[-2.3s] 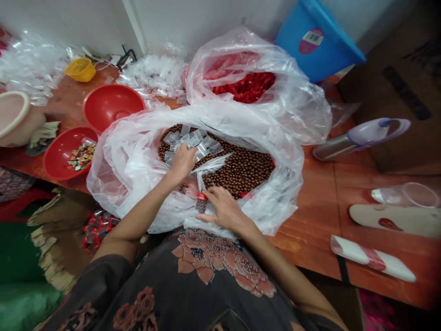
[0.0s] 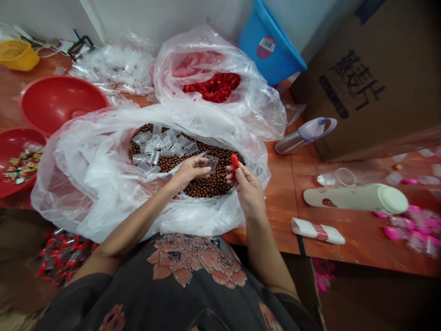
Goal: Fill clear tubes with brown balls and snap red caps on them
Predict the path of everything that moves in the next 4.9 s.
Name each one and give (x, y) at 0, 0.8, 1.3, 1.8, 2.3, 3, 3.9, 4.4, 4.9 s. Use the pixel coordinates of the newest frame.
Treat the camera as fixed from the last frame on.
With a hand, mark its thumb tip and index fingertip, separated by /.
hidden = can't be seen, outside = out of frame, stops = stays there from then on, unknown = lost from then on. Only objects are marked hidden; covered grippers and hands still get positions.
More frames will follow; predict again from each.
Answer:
clear plastic tube: (212, 165) (212, 175) (209, 175) (203, 173) (208, 171) (211, 180) (211, 182) (211, 183) (208, 185)
red cap: (235, 172) (226, 170) (225, 167) (223, 174) (232, 164) (216, 168) (213, 172) (211, 174) (208, 175)
red cap: (234, 161) (232, 156) (221, 158) (216, 170) (235, 153) (209, 162) (202, 167) (198, 169) (196, 170)
left hand: (212, 170)/(212, 164) (210, 180)/(214, 172) (206, 179)/(210, 173) (199, 176)/(204, 170) (206, 179)/(210, 168) (209, 185)/(214, 176) (209, 185)/(211, 176) (206, 186)/(205, 178) (204, 186)/(203, 180)
right hand: (237, 169)/(232, 160) (227, 170)/(227, 158) (224, 171)/(221, 162) (218, 177)/(217, 173) (223, 164)/(228, 158) (213, 172)/(209, 158) (218, 175)/(210, 166) (203, 190)/(205, 166) (199, 193)/(202, 169)

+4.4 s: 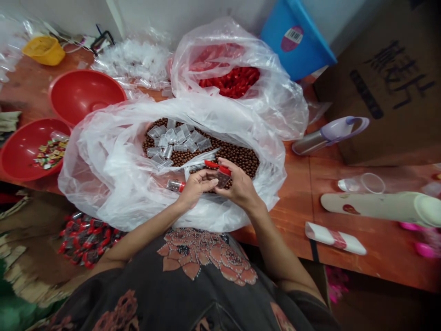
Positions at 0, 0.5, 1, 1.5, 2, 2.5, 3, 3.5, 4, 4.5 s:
clear plastic tube: (223, 179) (220, 181) (216, 185) (203, 193) (196, 196) (195, 189) (200, 188) (182, 187) (182, 187) hidden
red cap: (225, 170) (221, 170) (216, 175) (202, 182) (198, 187) (196, 178) (200, 178) (180, 180) (180, 180) hidden
clear plastic tube: hidden hidden hidden hidden hidden hidden hidden (204, 145) (208, 144) (221, 169)
left hand: (219, 181)/(219, 173) (218, 181)/(216, 175) (213, 183)/(212, 180) (204, 175)/(211, 179) (201, 178)/(203, 170) (194, 168)/(198, 164) (194, 171)/(199, 165) (199, 146)/(204, 144) (206, 149)/(214, 141) (221, 172)/(223, 166)
right hand: (215, 185)/(219, 161) (211, 188)/(216, 164) (211, 190)/(210, 170) (204, 198)/(209, 175) (198, 200)/(197, 181) (196, 196)/(197, 172) (194, 196)/(195, 172) (226, 159)/(216, 154) (263, 150)/(258, 145) (248, 159)/(255, 139)

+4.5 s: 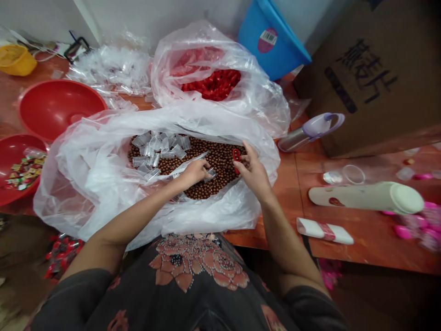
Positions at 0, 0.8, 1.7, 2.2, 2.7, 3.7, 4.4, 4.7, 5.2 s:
clear plastic tube: (210, 174) (221, 164) (208, 176) (208, 175) (202, 166) (207, 176) (200, 185) stops
red cap: (236, 158) (244, 169) (214, 171) (235, 163) (222, 162) (212, 168) (204, 174) (202, 176) (200, 176)
left hand: (211, 176)/(212, 170) (224, 168)/(224, 159) (210, 183)/(214, 173) (207, 180)/(211, 168) (201, 172)/(204, 159) (209, 181)/(213, 170) (201, 161)/(214, 175) (199, 166)/(213, 166) (192, 160)/(212, 178)
right hand: (235, 162)/(241, 141) (236, 173)/(241, 157) (225, 178)/(213, 168) (232, 171)/(235, 154) (225, 163)/(219, 155) (219, 174)/(209, 161) (198, 191)/(201, 169) (198, 196)/(201, 170) (193, 197)/(196, 169)

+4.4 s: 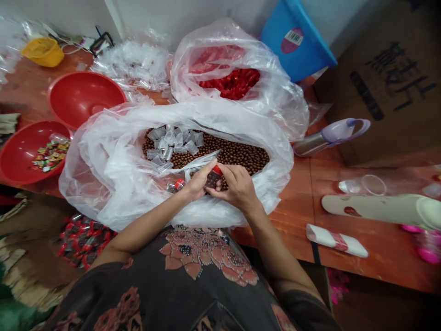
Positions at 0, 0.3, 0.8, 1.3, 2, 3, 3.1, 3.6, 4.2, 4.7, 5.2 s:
clear plastic tube: (213, 180) (212, 182) (211, 182) (211, 174) (193, 155) (196, 160) (202, 163) (198, 180) hidden hidden hidden
red cap: (217, 170) (215, 172) (213, 172) (215, 162) (194, 140) (198, 146) (204, 151) (200, 170) hidden hidden hidden
handful of red caps: hidden hidden hidden hidden hidden hidden hidden hidden hidden (222, 90) (249, 41)
left hand: (215, 157)/(227, 172) (214, 161)/(227, 163) (206, 155)/(225, 175) (208, 153)/(223, 166) (187, 128)/(209, 128) (192, 134)/(216, 141) (199, 139)/(218, 148) (200, 158)/(209, 165) (193, 151)/(197, 150) (194, 150)/(196, 143) (194, 150)/(195, 143)
right hand: (210, 186)/(215, 164) (210, 191)/(215, 165) (206, 191)/(210, 164) (202, 183)/(210, 158) (223, 158)/(218, 159) (217, 165)/(219, 147) (206, 177)/(212, 145) (195, 188)/(198, 164) (254, 84)/(247, 76) (214, 93)/(216, 90) (240, 61)/(242, 48)

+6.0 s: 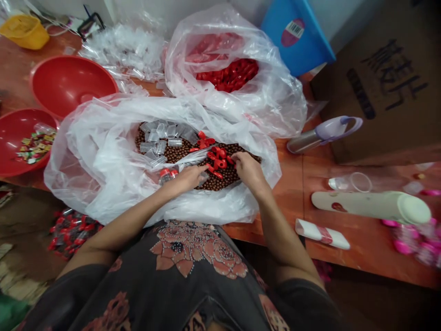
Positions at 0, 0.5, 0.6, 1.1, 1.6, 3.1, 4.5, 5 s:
clear plastic tube: (203, 177) (216, 179) (221, 177) (222, 176) (207, 174) (204, 180) (195, 195) (182, 193)
red cap: hidden (234, 167) (240, 172) (244, 170) (243, 173) (210, 173) (196, 186) (183, 183)
left hand: (202, 177)/(207, 169) (218, 181)/(215, 176) (223, 179)/(219, 175) (225, 178)/(224, 170) (210, 174)/(213, 171) (206, 181)/(211, 174) (198, 178)/(207, 177) (185, 173)/(198, 169)
right hand: (238, 161)/(229, 158) (243, 173)/(235, 170) (247, 173)/(240, 170) (246, 173)/(242, 167) (240, 174)/(239, 168) (210, 182)/(207, 168) (193, 200)/(194, 178) (184, 200)/(184, 178)

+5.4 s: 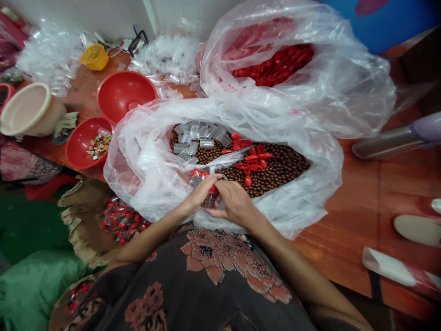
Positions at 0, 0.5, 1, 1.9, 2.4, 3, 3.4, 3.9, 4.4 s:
clear plastic tube: (210, 199) (217, 184) (217, 184) (217, 184) (217, 184) hidden hidden hidden hidden
clear plastic tube: hidden (194, 149) (233, 169) (252, 182) (267, 180) (235, 168) (235, 175) (239, 177) (223, 175)
left hand: (216, 175)/(223, 175) (197, 161)/(199, 155) (239, 173)/(241, 167) (258, 188)/(251, 182) (262, 186)/(261, 177) (234, 174)/(234, 168) (231, 175)/(235, 172) (232, 180)/(233, 173) (222, 169)/(220, 169)
right hand: (209, 205)/(209, 182) (249, 177)/(244, 173) (277, 173)/(270, 169) (287, 186)/(273, 175) (290, 179)/(279, 171) (250, 168)/(241, 159) (243, 175)/(242, 173) (249, 176)/(249, 174) (247, 171)/(249, 165)

